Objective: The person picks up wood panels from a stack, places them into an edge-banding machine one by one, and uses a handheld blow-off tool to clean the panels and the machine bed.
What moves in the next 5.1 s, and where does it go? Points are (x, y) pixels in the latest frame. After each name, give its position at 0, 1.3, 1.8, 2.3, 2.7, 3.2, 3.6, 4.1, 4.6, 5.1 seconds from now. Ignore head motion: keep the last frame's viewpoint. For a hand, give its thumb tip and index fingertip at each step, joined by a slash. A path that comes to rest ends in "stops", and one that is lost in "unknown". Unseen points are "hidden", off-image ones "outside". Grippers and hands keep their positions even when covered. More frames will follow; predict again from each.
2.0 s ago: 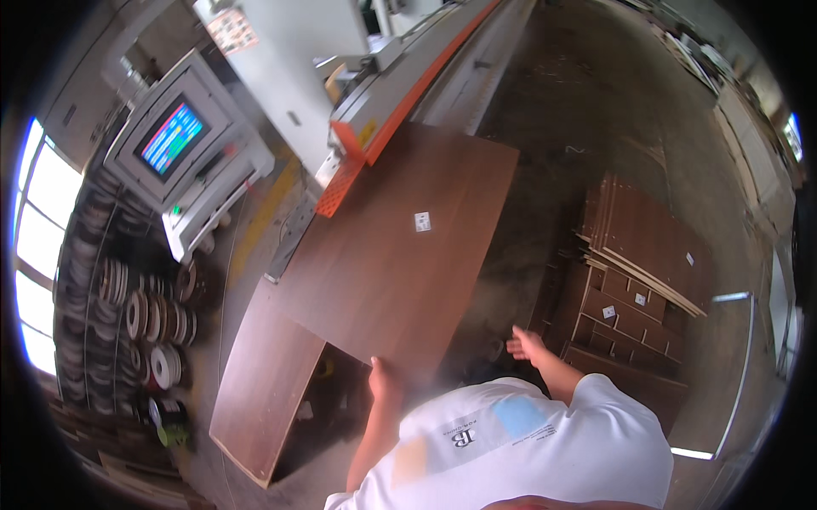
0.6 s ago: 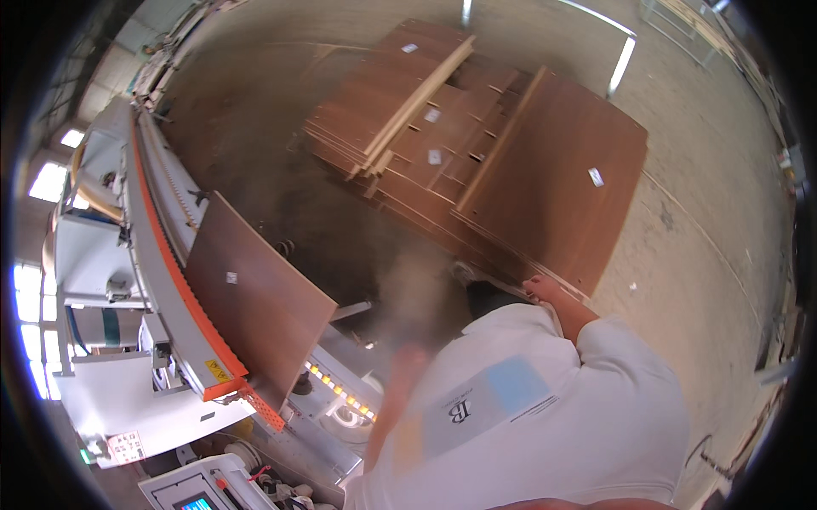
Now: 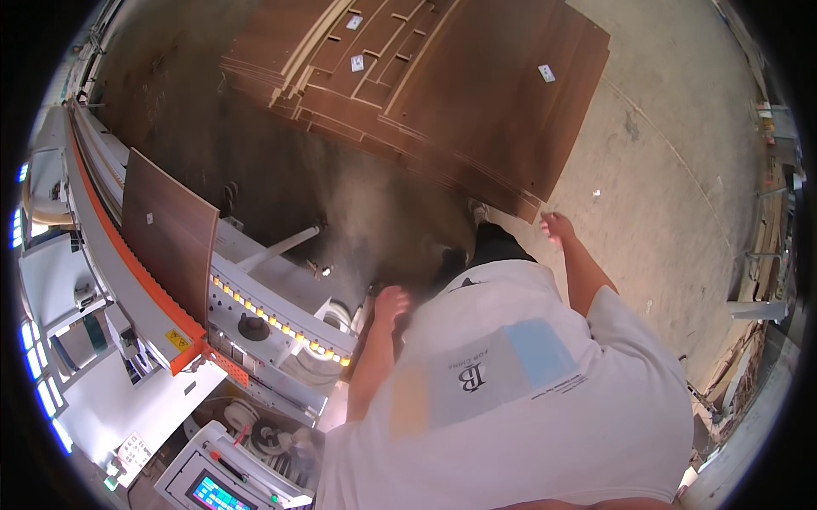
brown wood panel: (498, 99) (520, 86) (496, 126) (432, 243) (370, 351) (362, 417) (342, 417) (307, 404) (291, 365) (150, 199)
left hand: (397, 289)/(400, 287) (453, 199)/(446, 202) (381, 265)/(381, 265) (389, 342)/(400, 337) (422, 386)/(428, 376) (470, 400)/(469, 393) (498, 368)/(501, 354) (487, 357)/(491, 344) (433, 335)/(444, 322) (408, 313)/(414, 308)
right hand: (542, 214)/(544, 219) (513, 220)/(502, 237) (566, 173)/(546, 180) (546, 167)/(530, 175) (480, 163)/(455, 172) (364, 229)/(361, 240) (332, 258)/(342, 251) (315, 249)/(325, 243) (269, 225)/(279, 222) (388, 185)/(397, 184)

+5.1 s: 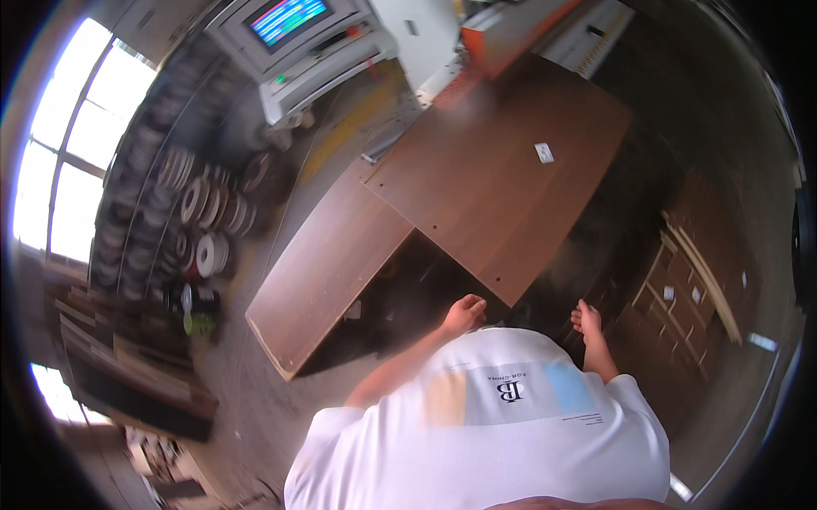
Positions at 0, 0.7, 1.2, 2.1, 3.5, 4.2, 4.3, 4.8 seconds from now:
brown wood panel: (648, 367) (648, 367) (648, 367) (620, 413) (552, 354) (488, 267) (476, 261) (453, 222)
left hand: (482, 300)/(482, 304) (438, 308)/(433, 309) (520, 356)/(517, 357) (548, 376)/(544, 368) (450, 308)/(446, 318) (381, 321)/(391, 328) (377, 328)/(386, 334) (399, 343)/(413, 349)
right hand: (581, 298)/(577, 304) (494, 433)/(490, 433) (476, 438)/(473, 436) (459, 457)/(454, 454) (540, 428)/(534, 415) (581, 343)/(574, 322) (579, 321)/(568, 303) (550, 235)/(551, 241)

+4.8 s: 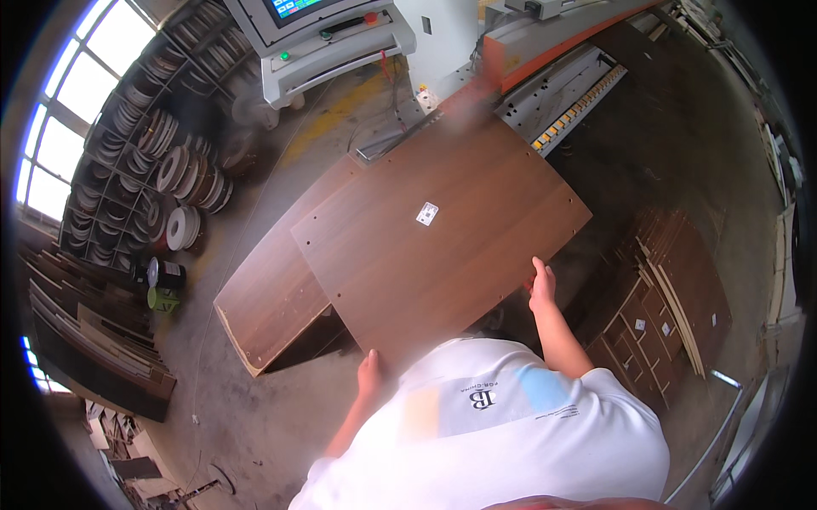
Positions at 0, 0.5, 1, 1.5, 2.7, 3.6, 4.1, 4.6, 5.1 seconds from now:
brown wood panel: (442, 233) (459, 213) (487, 194) (609, 70) stops
brown wood panel: (595, 432) (595, 432) (595, 432) (595, 432) (567, 422) (547, 405) (532, 387) (485, 322) (420, 272)
left hand: (373, 350)/(386, 356) (404, 332)/(418, 340) (447, 298)/(452, 308) (415, 333)/(413, 332) (521, 400)/(515, 388) (468, 337)/(469, 336) (431, 320)/(431, 326) (355, 323)/(364, 324) (337, 350)/(345, 354)
right hand: (537, 259)/(536, 265) (543, 228)/(545, 235) (566, 222)/(563, 227) (513, 378)/(502, 379) (418, 463)/(415, 460) (492, 458)/(486, 445) (500, 449)/(496, 435) (542, 402)/(534, 382) (528, 313)/(520, 313)

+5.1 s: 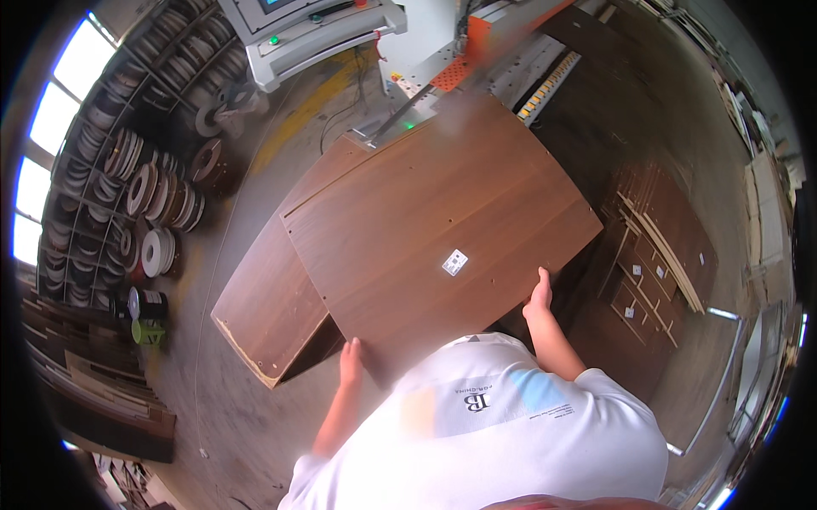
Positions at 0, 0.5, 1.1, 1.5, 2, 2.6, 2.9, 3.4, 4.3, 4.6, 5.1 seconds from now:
brown wood panel: (440, 236) (458, 203) (493, 165) (509, 156) (586, 46) stops
brown wood panel: (613, 353) (613, 353) (613, 353) (613, 353) (613, 353) (613, 353) (613, 353) (608, 386) (587, 371) (570, 355) (544, 310)
left hand: (357, 339)/(365, 342) (409, 353)/(416, 354) (440, 318)/(447, 327) (469, 283)/(469, 294) (450, 303)/(447, 303) (433, 302)/(428, 304) (484, 326)/(481, 329) (460, 361)/(456, 361) (503, 321)/(498, 324) (481, 301)/(477, 305) (419, 290)/(424, 298)
right hand: (542, 266)/(532, 269) (534, 231)/(532, 239) (553, 190)/(549, 197) (559, 180)/(554, 186) (525, 297)/(521, 304) (481, 405)/(472, 409) (514, 401)/(504, 400) (525, 406)/(512, 396) (528, 417)/(520, 408) (519, 411)/(511, 401) (548, 385)/(538, 374)

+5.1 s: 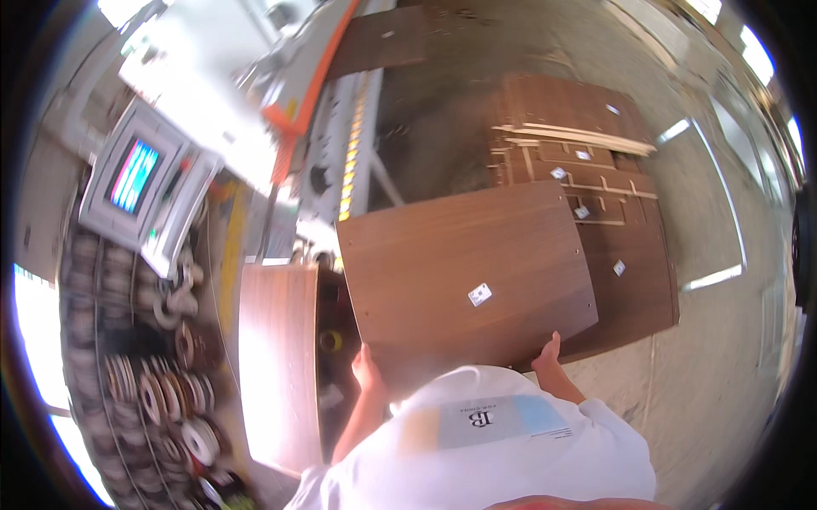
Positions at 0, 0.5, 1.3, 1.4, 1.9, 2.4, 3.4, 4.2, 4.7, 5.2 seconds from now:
brown wood panel: (470, 283) (357, 284) (315, 236) (315, 227) (327, 201) (443, 88) stops
brown wood panel: (631, 280) (631, 280) (631, 280) (631, 280) (631, 280) (631, 280) (587, 293) (582, 287) (564, 286) (503, 290)
left hand: (365, 343)/(377, 346) (340, 385)/(349, 381) (375, 373)/(388, 372) (372, 363)/(390, 359) (381, 316)/(395, 319) (400, 298)/(402, 305) (431, 323)/(432, 326) (433, 328)/(433, 330) (519, 299)/(511, 302) (437, 298)/(431, 304)
right hand: (555, 330)/(541, 328) (488, 255)/(483, 261) (415, 207)/(416, 214) (419, 199)/(415, 207) (418, 158)/(410, 169) (438, 235)/(438, 237) (530, 360)/(524, 367) (558, 356)/(540, 359) (537, 353)/(515, 351) (560, 364)/(548, 362)

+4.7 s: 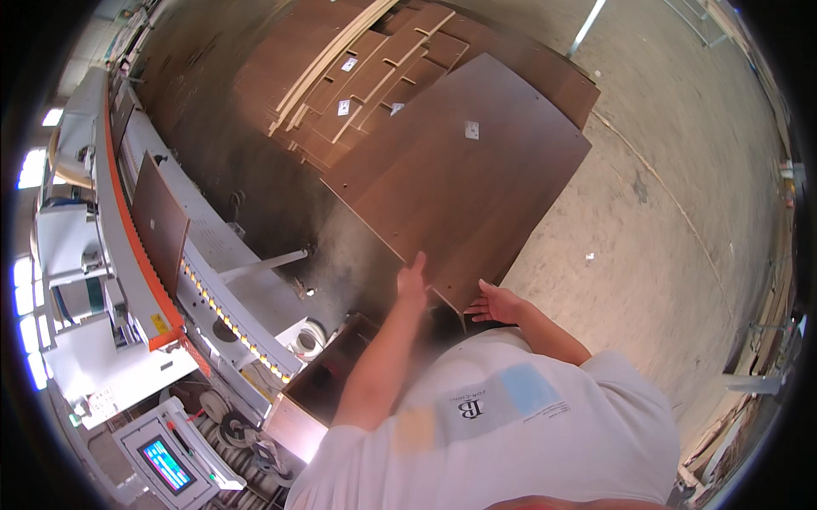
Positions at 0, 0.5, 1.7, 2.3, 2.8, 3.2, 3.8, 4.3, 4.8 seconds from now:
brown wood panel: (460, 178) (411, 243) (293, 376) (273, 406) (265, 395) (251, 369) (189, 300) stops
left hand: (421, 255)/(422, 258) (358, 336)/(364, 337) (379, 430)/(381, 420) (389, 420)/(395, 406) (379, 402)/(387, 387) (346, 378)/(355, 364) (398, 374)/(402, 372) (362, 361)/(365, 361) (366, 353)/(369, 350)
right hand: (485, 278)/(468, 291) (524, 249)/(514, 254) (334, 256)/(347, 258) (300, 332)/(301, 310) (294, 333)/(289, 312) (257, 306)/(260, 291) (465, 282)/(473, 275) (461, 285)/(468, 281) (438, 270)/(452, 266)

